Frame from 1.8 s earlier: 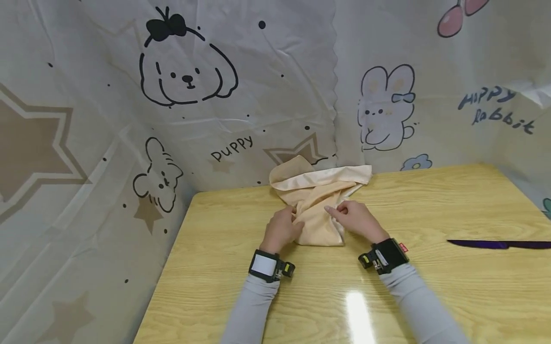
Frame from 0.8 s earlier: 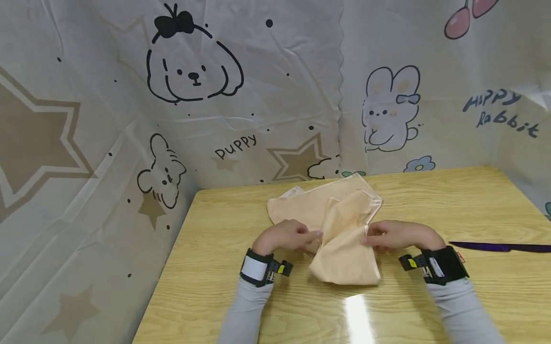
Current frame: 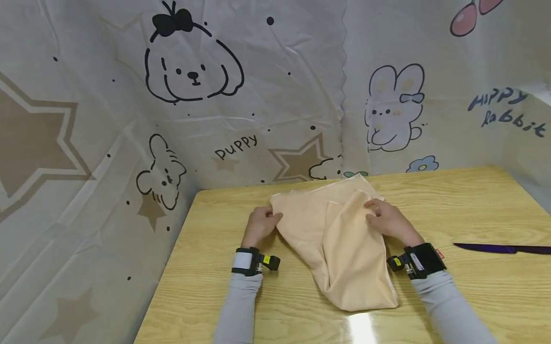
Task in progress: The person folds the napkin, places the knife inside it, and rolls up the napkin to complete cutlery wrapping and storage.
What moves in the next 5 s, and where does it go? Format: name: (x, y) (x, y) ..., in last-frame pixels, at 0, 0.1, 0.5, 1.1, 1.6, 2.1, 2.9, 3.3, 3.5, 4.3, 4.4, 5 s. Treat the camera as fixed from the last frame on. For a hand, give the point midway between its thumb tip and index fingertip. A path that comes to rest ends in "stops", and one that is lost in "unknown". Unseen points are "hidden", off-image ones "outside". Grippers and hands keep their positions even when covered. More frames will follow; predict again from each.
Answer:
peach satin napkin: (340, 239) (341, 239) (340, 232) (346, 238) (342, 230) (336, 233) (332, 241) (335, 237) (339, 231) (340, 239) (340, 238) (352, 272)
left hand: (274, 215) (272, 213) (251, 202) (278, 211) (282, 229) (263, 226) (242, 263) (237, 248) (234, 240) (245, 277) (240, 269) (239, 296)
right hand: (357, 208) (359, 207) (397, 184) (409, 208) (403, 182) (402, 212) (403, 227) (409, 216) (415, 203) (418, 268) (423, 259) (438, 282)

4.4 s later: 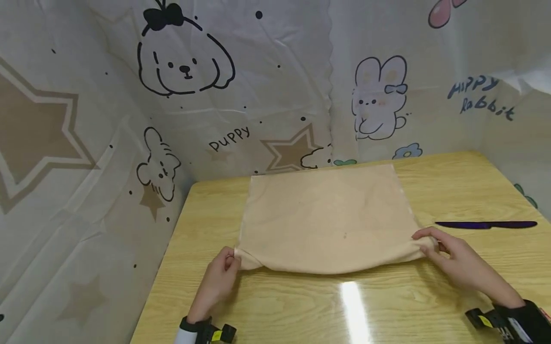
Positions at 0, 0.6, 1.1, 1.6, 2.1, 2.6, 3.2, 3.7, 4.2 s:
peach satin napkin: (329, 222) (340, 253) (340, 253) (339, 250) (339, 249) (339, 249) (341, 246) (348, 238) (357, 233)
left hand: (236, 255) (237, 280) (259, 255) (258, 252) (231, 213) (224, 212) stops
right hand: (405, 239) (419, 259) (392, 256) (391, 253) (297, 316) outside (261, 291) (305, 222) (350, 183)

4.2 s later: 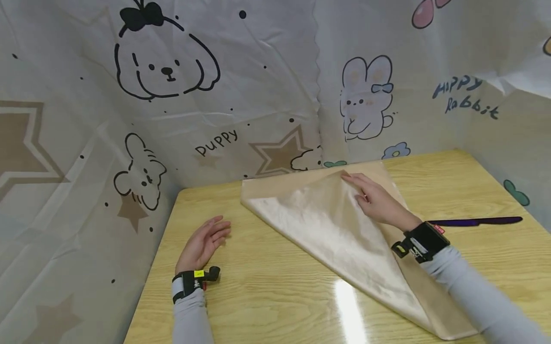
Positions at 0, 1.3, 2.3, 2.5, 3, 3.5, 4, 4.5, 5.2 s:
peach satin napkin: (349, 234) (361, 215) (365, 214) (365, 215) (361, 216) (358, 219) (335, 228) (320, 242) (321, 243)
left hand: (214, 218) (214, 217) (241, 195) (247, 181) (245, 181) (237, 192) (205, 229) (188, 280) (194, 283)
right hand: (340, 185) (373, 166) (441, 268) (440, 286) (445, 291) (449, 284) (443, 263) (435, 244) (441, 245)

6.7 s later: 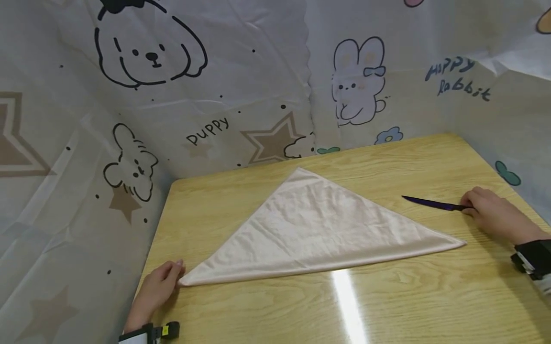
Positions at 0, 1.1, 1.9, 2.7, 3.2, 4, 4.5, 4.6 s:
peach satin napkin: (317, 229) (317, 229) (317, 229) (314, 227) (314, 227) (328, 223) stops
purple table knife: (450, 206) (312, 260) (344, 252) stops
left hand: (180, 261) (181, 260) (183, 267) (179, 270) (204, 246) (320, 247) (351, 256) (352, 257)
right hand: (449, 206) (320, 253) (357, 237) (436, 239) stops

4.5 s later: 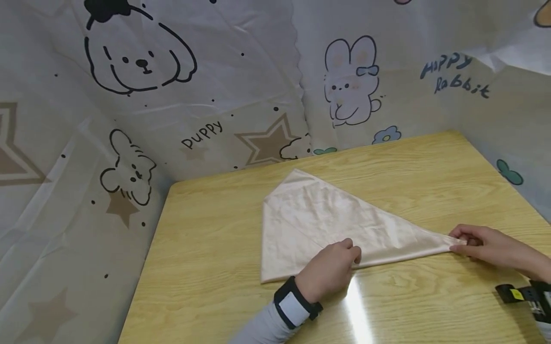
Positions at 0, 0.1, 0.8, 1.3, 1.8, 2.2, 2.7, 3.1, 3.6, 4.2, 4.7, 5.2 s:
peach satin napkin: (325, 226) (326, 227) (326, 226) (324, 226) (304, 227) (296, 222) (299, 222) (297, 225) (300, 225) (301, 225) (301, 222) (300, 218)
left hand: (344, 259) (346, 260) (293, 217) (239, 203) (234, 201) (235, 201) (237, 201) (268, 248) (272, 276) (268, 272) (270, 262) (271, 251)
right hand: (433, 242) (433, 242) (434, 239) (422, 231) (334, 217) (273, 250) (252, 269) (307, 258) (320, 267) (322, 261) (321, 256) (321, 239)

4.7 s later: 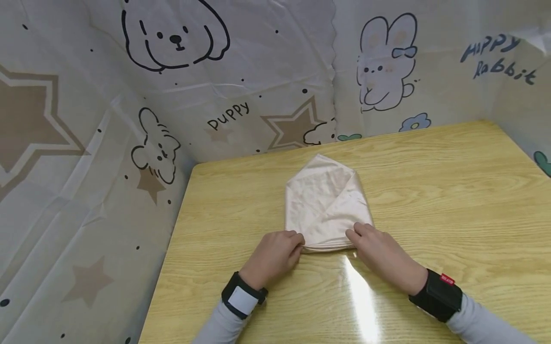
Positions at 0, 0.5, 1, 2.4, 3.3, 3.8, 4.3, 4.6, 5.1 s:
right hand: (346, 242) (347, 226) (340, 242) (341, 229) (343, 227) (345, 227) (344, 220) stops

